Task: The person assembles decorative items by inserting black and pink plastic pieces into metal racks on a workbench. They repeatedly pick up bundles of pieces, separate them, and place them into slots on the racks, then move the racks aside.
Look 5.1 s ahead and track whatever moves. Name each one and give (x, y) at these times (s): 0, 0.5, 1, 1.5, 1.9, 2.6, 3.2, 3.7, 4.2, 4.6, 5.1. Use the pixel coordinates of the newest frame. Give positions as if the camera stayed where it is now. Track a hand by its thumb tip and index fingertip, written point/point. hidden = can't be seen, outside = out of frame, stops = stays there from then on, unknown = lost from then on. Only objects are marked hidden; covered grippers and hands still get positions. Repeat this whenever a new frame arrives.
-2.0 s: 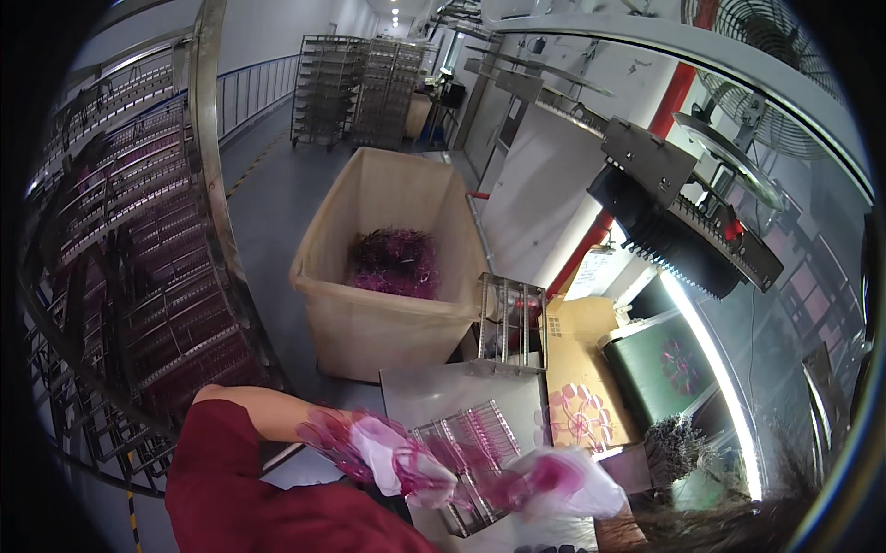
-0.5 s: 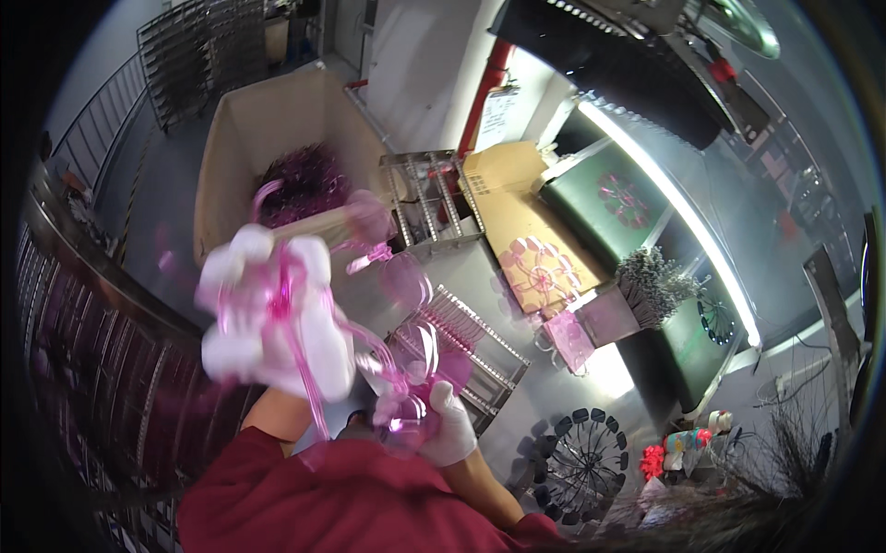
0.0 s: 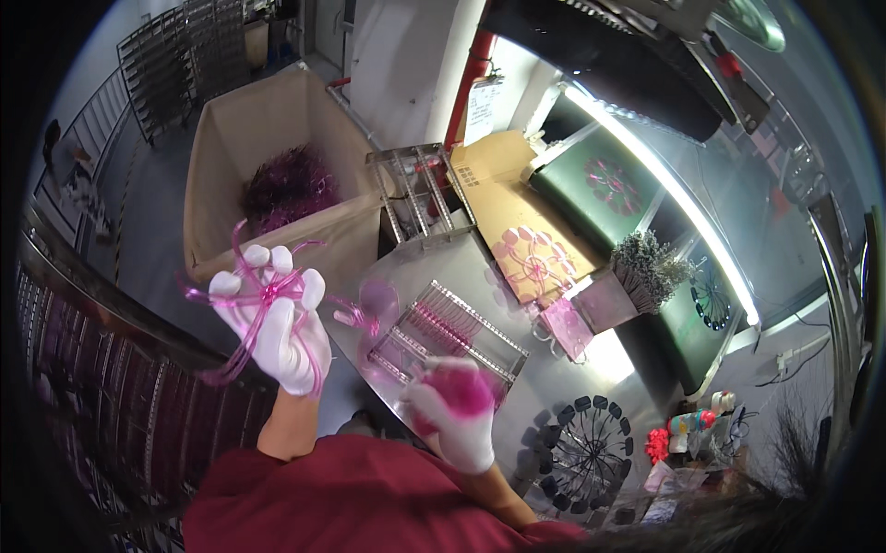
pink plastic lens sprue: (277, 288) (277, 175) (277, 175) hidden hidden hidden hidden hidden hidden hidden hidden
stack of pink lenses: (461, 391) (412, 392) (428, 391) (433, 356) (469, 374) (397, 353) (374, 355) (451, 375) (520, 371) (483, 370) (490, 367)
left hand: (291, 303)/(230, 278) (284, 212)/(241, 164) (421, 421)/(447, 383) (441, 386)/(451, 347) (465, 391)/(480, 368) (410, 360)/(421, 347) (389, 369)/(392, 349) (457, 405)/(449, 344) (479, 375)/(494, 348) (477, 359)/(479, 345) (494, 311)/(484, 316)
right hand: (410, 388)/(424, 357) (396, 401)/(401, 363) (426, 402)/(419, 382) (410, 413)/(428, 356) (442, 413)/(460, 368) (462, 366)/(471, 344) (466, 375)/(475, 346) (437, 420)/(458, 366) (517, 384)/(528, 361) (477, 373)/(488, 355) (483, 371)/(494, 353)

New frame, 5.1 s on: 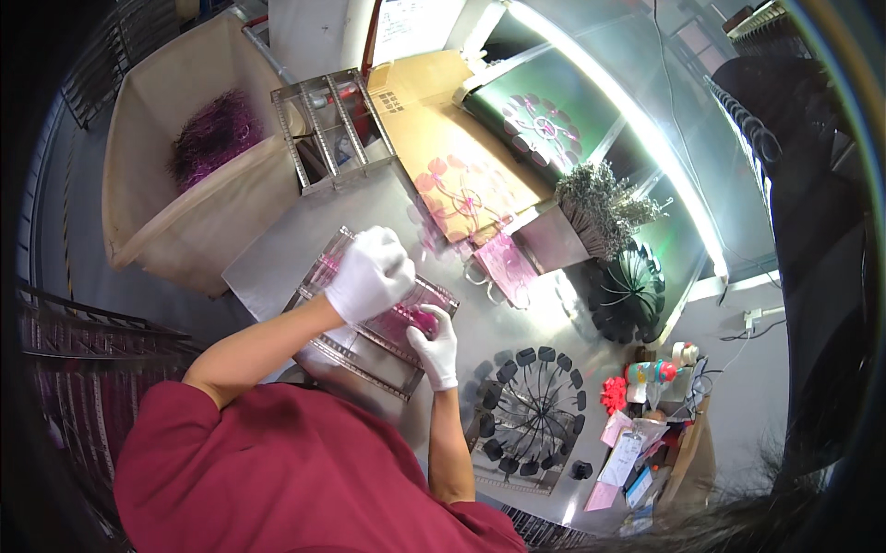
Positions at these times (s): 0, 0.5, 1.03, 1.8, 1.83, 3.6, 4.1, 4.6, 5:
metal rack with pink lenses: (374, 315) (374, 315) (374, 315) (374, 315) (374, 315) (374, 315) (376, 323) (401, 351) (403, 351)
thin metal rod: hidden hidden hidden hidden hidden (571, 131) (290, 290) (283, 250) (292, 268)
left hand: (406, 265)/(394, 272) (363, 301)/(351, 309) (437, 368)/(453, 352) (556, 221)/(552, 211) (564, 216)/(559, 205) (572, 59)/(570, 64) (266, 240)/(267, 230) (253, 199)/(253, 203) (252, 214)/(250, 218)
right hand: (410, 328)/(421, 306) (423, 352)/(442, 317) (476, 330)/(464, 341) (445, 295)/(458, 272) (447, 295)/(460, 273) (442, 307)/(456, 288) (378, 390)/(392, 391) (425, 414)/(444, 417) (432, 410)/(452, 415)

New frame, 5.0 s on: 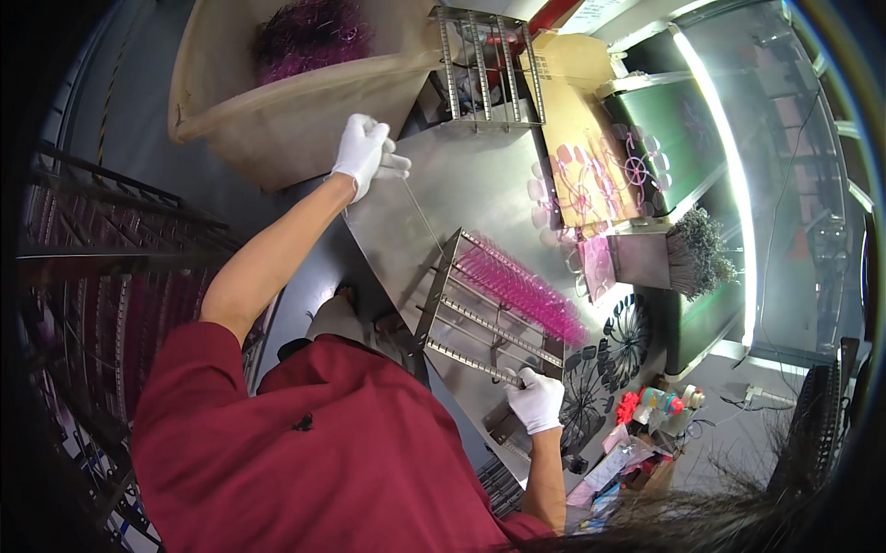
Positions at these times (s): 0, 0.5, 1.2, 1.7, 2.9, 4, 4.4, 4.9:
metal rack with pink lenses: (496, 315) (501, 314) (481, 290) (470, 269) (486, 275) stops
thin metal rod: (413, 198) (398, 229) (440, 252) (445, 241) hidden hidden hidden hidden
wheel of pink lenses: (635, 170) (635, 170) (635, 170) (635, 170) (644, 168) (477, 243) (460, 281) (501, 380)
wheel of pink lenses: (581, 192) (581, 192) (581, 192) (581, 192) (581, 192) (470, 250) (455, 274) (483, 349)
left hand: (385, 125)/(378, 128) (360, 180)/(361, 184) (427, 219)/(422, 225) (424, 205)/(423, 212) (423, 189)/(425, 183) (481, 275)/(484, 190) (469, 302)/(491, 237) (510, 391)/(511, 341)
right hand: (505, 379)/(524, 389) (509, 382)/(524, 386) (478, 362)/(495, 367) (469, 342)/(474, 341) (639, 191)/(642, 188) (489, 288)/(501, 259) (478, 334)/(488, 308) (503, 441)/(504, 434)

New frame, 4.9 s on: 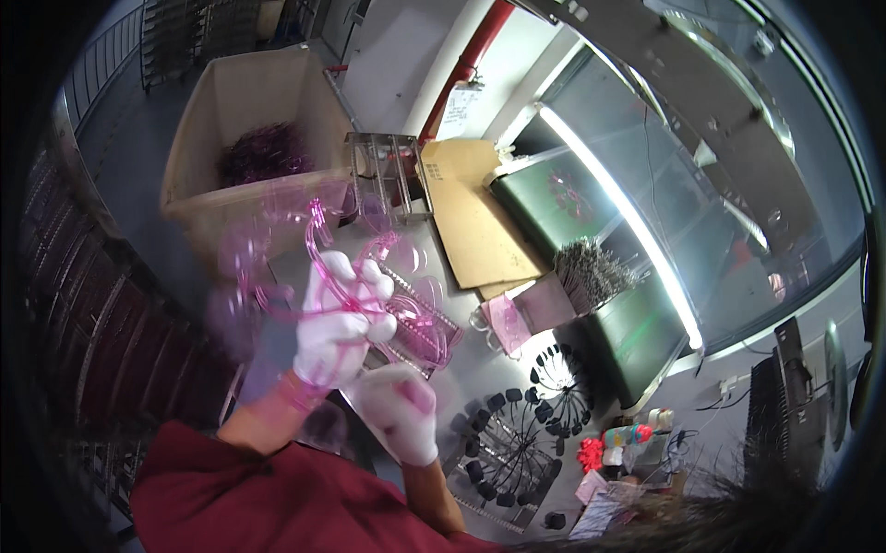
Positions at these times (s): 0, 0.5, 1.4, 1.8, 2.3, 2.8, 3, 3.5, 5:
wheel of pink lenses: (346, 300) (341, 410) (287, 353) (324, 345) (378, 233) (336, 201) (270, 120) (270, 120) hidden
wheel of pink lenses: (346, 303) (338, 410) (291, 363) (328, 357) (379, 238) (335, 204) (270, 122) (270, 122) hidden
stack of pink lenses: (413, 397) (413, 469) (367, 422) (401, 300) (461, 392) (354, 370) (374, 392) (391, 369) (270, 325)
left hand: (364, 327)/(348, 270) (323, 422)/(328, 375) (284, 395)/(314, 419) (317, 372)/(360, 393) (386, 315)/(409, 286) (344, 207)/(325, 135) (325, 240)/(333, 169) (387, 401)/(413, 353) (283, 326)/(290, 326)
right hand: (384, 404)/(375, 383) (415, 459)/(391, 431) (369, 434)/(342, 381) (366, 361)/(392, 324) (435, 394)/(442, 374) (355, 364)/(367, 332) (355, 400)/(375, 366) (392, 389)/(390, 357) (302, 346)/(317, 325)

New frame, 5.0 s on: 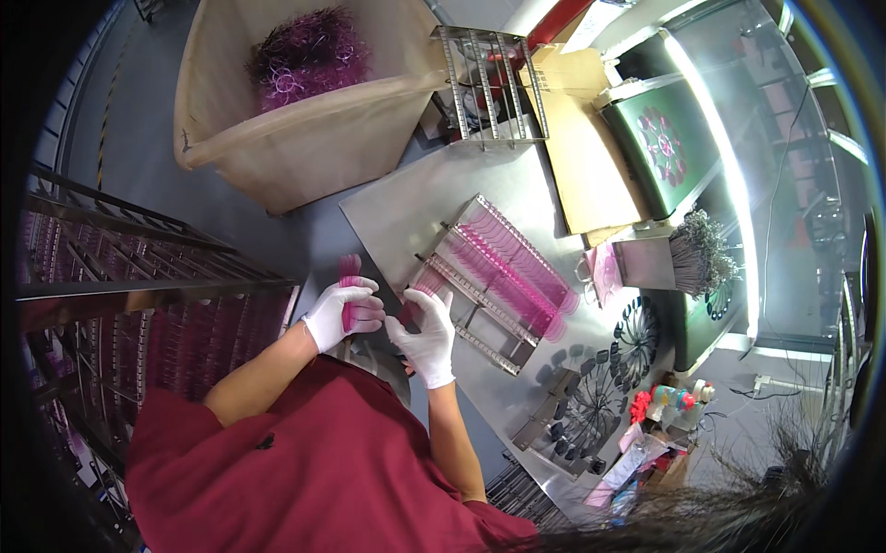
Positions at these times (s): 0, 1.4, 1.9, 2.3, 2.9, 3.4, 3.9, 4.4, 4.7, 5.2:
stack of pink lenses: (352, 293) (489, 352) (451, 330) (454, 326) (453, 329) (455, 316) stops
wheel of black lenses: (592, 405) (592, 405) (592, 405) (592, 405) (592, 405) (592, 405) (584, 401) (681, 316) (685, 327) (594, 440)
wheel of black lenses: (714, 293) (714, 293) (714, 293) (714, 293) (714, 293) (714, 293) (714, 293) (714, 293) (702, 351) (601, 445)
left hand: (365, 289)/(373, 284) (488, 385)/(471, 296) (426, 325)/(452, 299) (421, 326)/(444, 298) (421, 326)/(443, 297) (455, 371)/(488, 350) (422, 360)/(452, 319) (536, 437)/(529, 408) (518, 430)/(523, 406) (586, 463)/(605, 397)
right hand: (394, 316)/(412, 289) (444, 394)/(479, 349) (430, 334)/(447, 313) (436, 330)/(451, 309) (443, 353)/(460, 323) (530, 431)/(543, 419) (578, 430)/(581, 430) (669, 338)/(674, 338) (680, 351)/(683, 351) (555, 466)/(580, 436)

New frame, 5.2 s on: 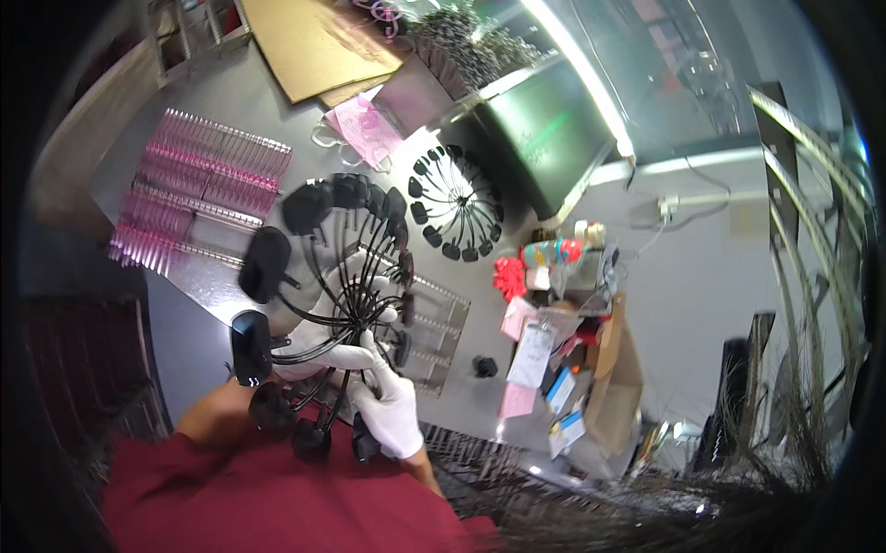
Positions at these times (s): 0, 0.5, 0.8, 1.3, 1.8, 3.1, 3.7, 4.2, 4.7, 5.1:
wheel of black lenses: (353, 321) (342, 452) (375, 440) (419, 450) (417, 430) (226, 401) (324, 356) (445, 346) (380, 362) (375, 377)
wheel of black lenses: (357, 324) (279, 358) (259, 353) (285, 400) (269, 354) (189, 331) (213, 239) (336, 244) (289, 271) (310, 300)
stack of black lenses: hidden hidden (458, 377) (440, 421) (463, 363) (408, 405) hidden hidden (331, 444) (312, 440)
left hand: (370, 361)/(362, 256) (279, 476)/(321, 419) (335, 465)/(359, 427) (369, 462)/(404, 431) (388, 460)/(402, 406) (234, 421)/(261, 375) (300, 360)/(355, 351) (409, 388)/(443, 385) (363, 358)/(390, 366) (356, 387)/(395, 380)
right hand: (360, 382)/(370, 328) (405, 338)/(418, 302) (432, 375)/(467, 352) (456, 413)/(447, 396) (468, 368)/(461, 355) (396, 426)/(393, 397) (390, 432)/(381, 407) (353, 428)/(360, 412) (325, 443)/(334, 406) (299, 449)/(313, 420)

